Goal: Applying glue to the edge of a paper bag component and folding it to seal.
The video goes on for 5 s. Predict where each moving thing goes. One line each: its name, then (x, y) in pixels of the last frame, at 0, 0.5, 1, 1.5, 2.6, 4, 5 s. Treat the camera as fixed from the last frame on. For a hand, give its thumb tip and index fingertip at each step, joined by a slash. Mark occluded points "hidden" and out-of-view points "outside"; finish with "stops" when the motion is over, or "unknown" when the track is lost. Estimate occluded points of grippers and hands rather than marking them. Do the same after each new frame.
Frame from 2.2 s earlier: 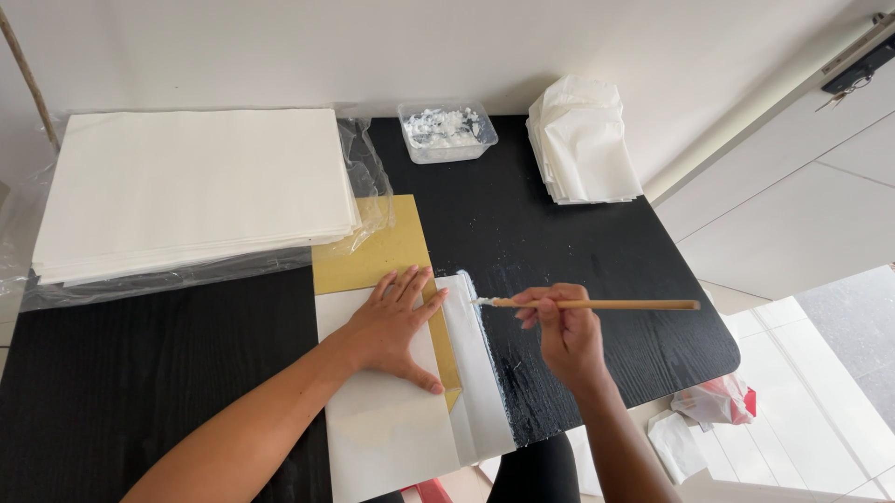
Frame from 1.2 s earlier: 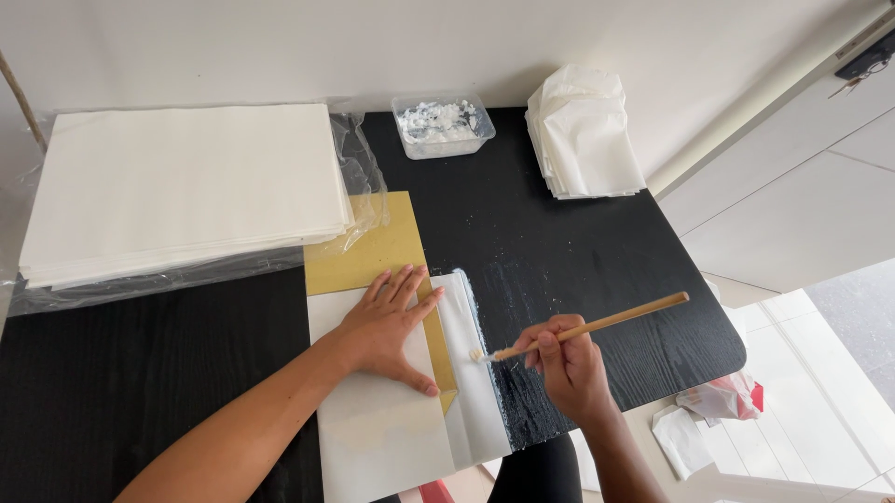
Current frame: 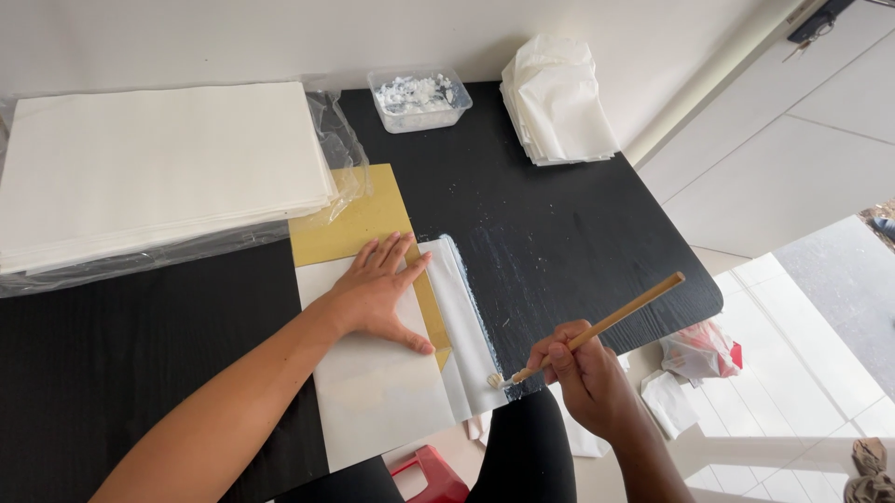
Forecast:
wooden-handled glue brush: (589, 334) (671, 354) (593, 328) (627, 366) (486, 73) (469, 61) (484, 76)
left hand: (431, 355)/(430, 252) (436, 357)/(429, 257) (440, 356)/(431, 256) (432, 352)/(432, 251) (434, 340)/(434, 249) (424, 319)/(433, 248) (420, 338)/(431, 254)
right hand: (555, 342)/(537, 362) (609, 348)/(606, 345) (543, 327)/(545, 324) (573, 368)/(571, 376) (458, 75)/(461, 75) (442, 69)/(448, 69) (454, 74)/(458, 77)

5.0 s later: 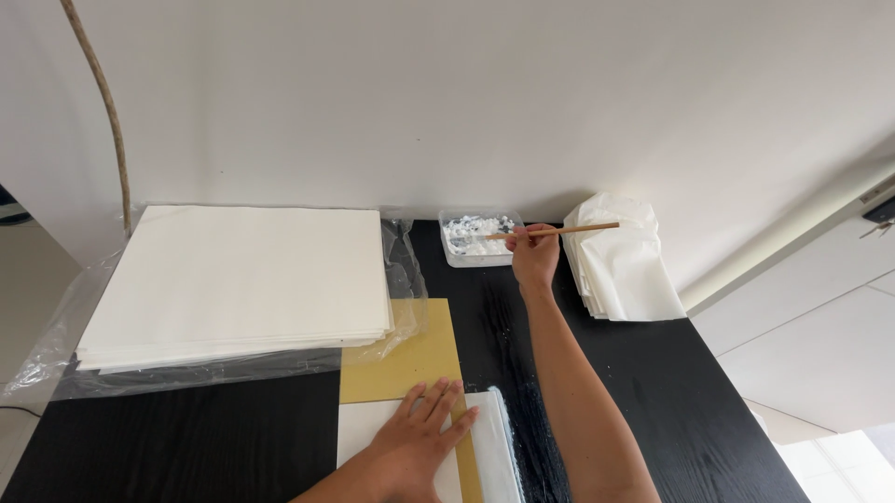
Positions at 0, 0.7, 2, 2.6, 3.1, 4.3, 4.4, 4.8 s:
wooden-handled glue brush: (551, 232) (594, 270) outside outside outside outside outside outside
right hand: (522, 226)/(526, 230) (589, 258)/(571, 270) outside outside outside outside outside outside

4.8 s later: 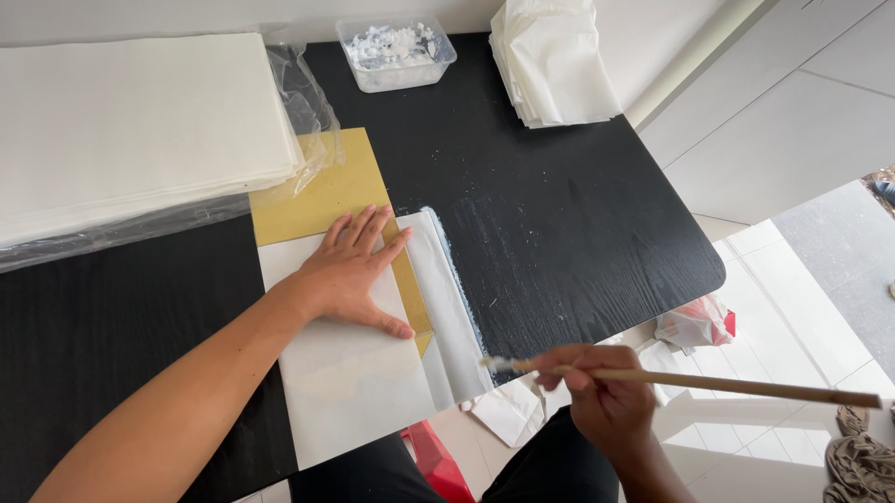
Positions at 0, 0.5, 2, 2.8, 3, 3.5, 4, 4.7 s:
wooden-handled glue brush: (671, 380) (622, 358) (532, 197) (528, 189) (524, 209) (556, 253) (567, 304) (549, 232)
right hand: (567, 375)/(549, 360) (552, 372)/(554, 376) (478, 217)/(490, 222) (459, 187)/(475, 194) (459, 214)/(476, 218) (501, 269)/(511, 276) (519, 332)/(532, 341) (502, 254)/(510, 262)

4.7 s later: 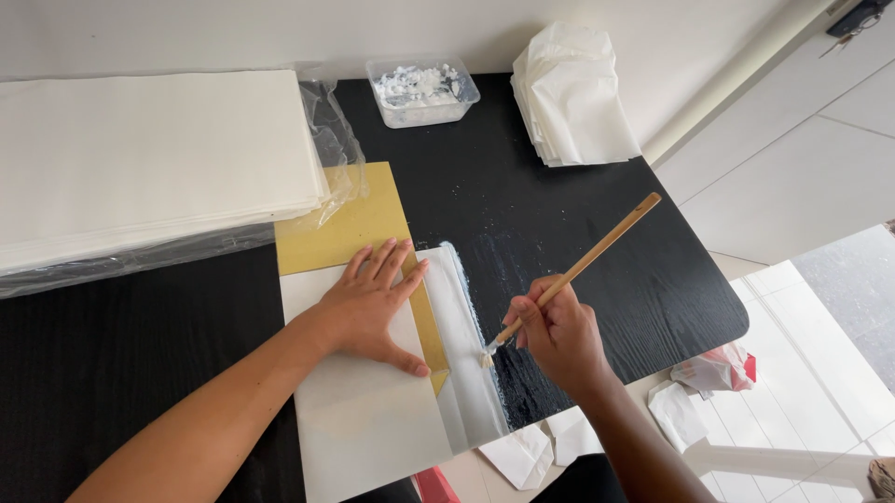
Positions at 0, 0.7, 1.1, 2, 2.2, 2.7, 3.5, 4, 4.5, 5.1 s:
wooden-handled glue brush: (568, 277) (532, 204) (551, 203) (564, 277) (569, 303) (583, 343) (545, 244) (521, 189) (541, 210) (561, 265)
right hand: (521, 296)/(528, 305) (487, 218)/(497, 225) (495, 201)/(503, 209) (511, 296)/(521, 302) (516, 328)/(527, 334) (537, 375)/(551, 387) (500, 262)/(509, 268) (479, 201)/(488, 210) (484, 216)/(494, 221) (509, 281)/(516, 289)

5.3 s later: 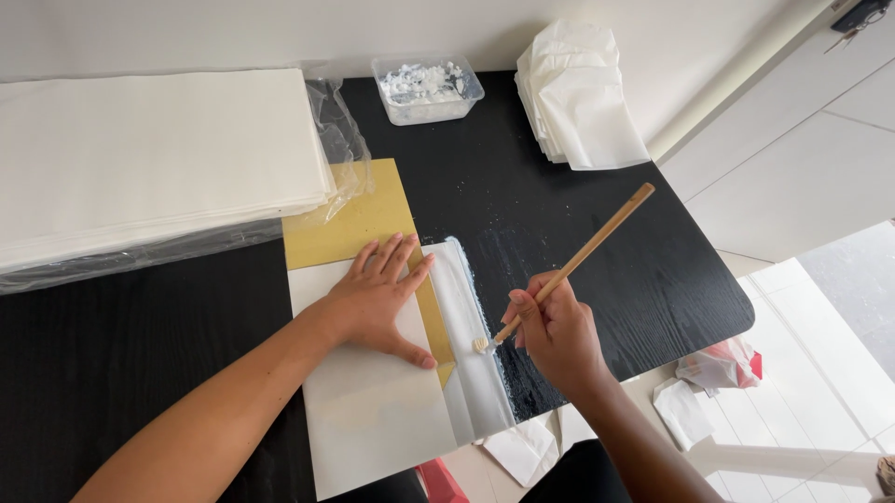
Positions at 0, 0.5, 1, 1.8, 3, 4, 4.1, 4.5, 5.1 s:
wooden-handled glue brush: (566, 271) (556, 312) (575, 300) (535, 213) (551, 230) (559, 206) (552, 208) (564, 244) (569, 325)
right hand: (518, 291)/(524, 300) (518, 341)/(530, 353) (529, 332)/(539, 343) (496, 233)/(506, 245) (498, 241)/(507, 248) (504, 208)/(513, 218) (498, 214)/(509, 223) (507, 263)/(515, 271) (528, 354)/(539, 365)

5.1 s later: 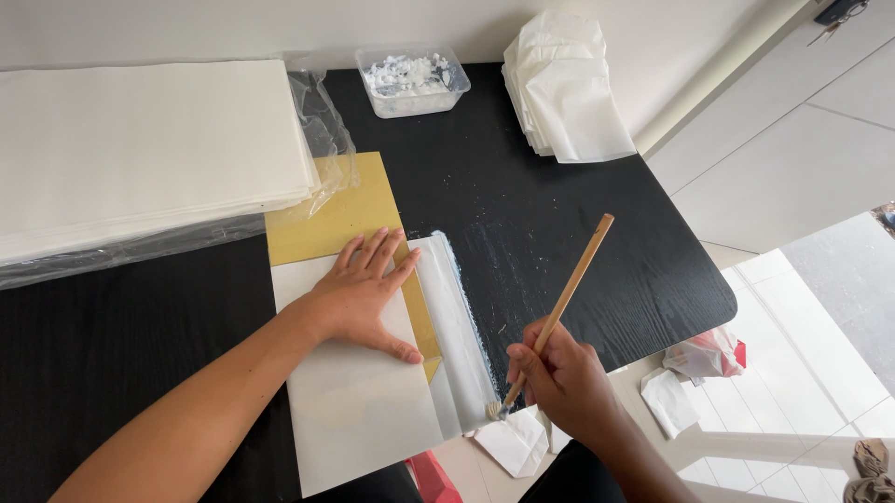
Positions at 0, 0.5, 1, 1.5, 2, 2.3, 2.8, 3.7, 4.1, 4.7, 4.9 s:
wooden-handled glue brush: (554, 317) (549, 275) (510, 201) (489, 154) (519, 204) (527, 229) (533, 278) (568, 57) (452, 61) (445, 99) (445, 99)
left hand: (420, 364)/(420, 249) (426, 370)/(420, 256) (427, 370)/(420, 256) (427, 366)/(421, 255) (427, 369)/(420, 256) (427, 367)/(419, 254) (428, 366)/(421, 254) (419, 366)/(420, 251) (410, 361)/(417, 250) (415, 364)/(419, 249) (420, 344)/(414, 244)
right hand: (514, 347)/(524, 358) (507, 300)/(514, 312) (476, 224)/(482, 235) (455, 178)/(464, 186) (472, 217)/(482, 225) (484, 255)/(493, 264) (499, 302)/(506, 317) (527, 68)/(514, 78) (428, 65)/(427, 65) (434, 177)/(444, 165) (428, 259)/(416, 233)

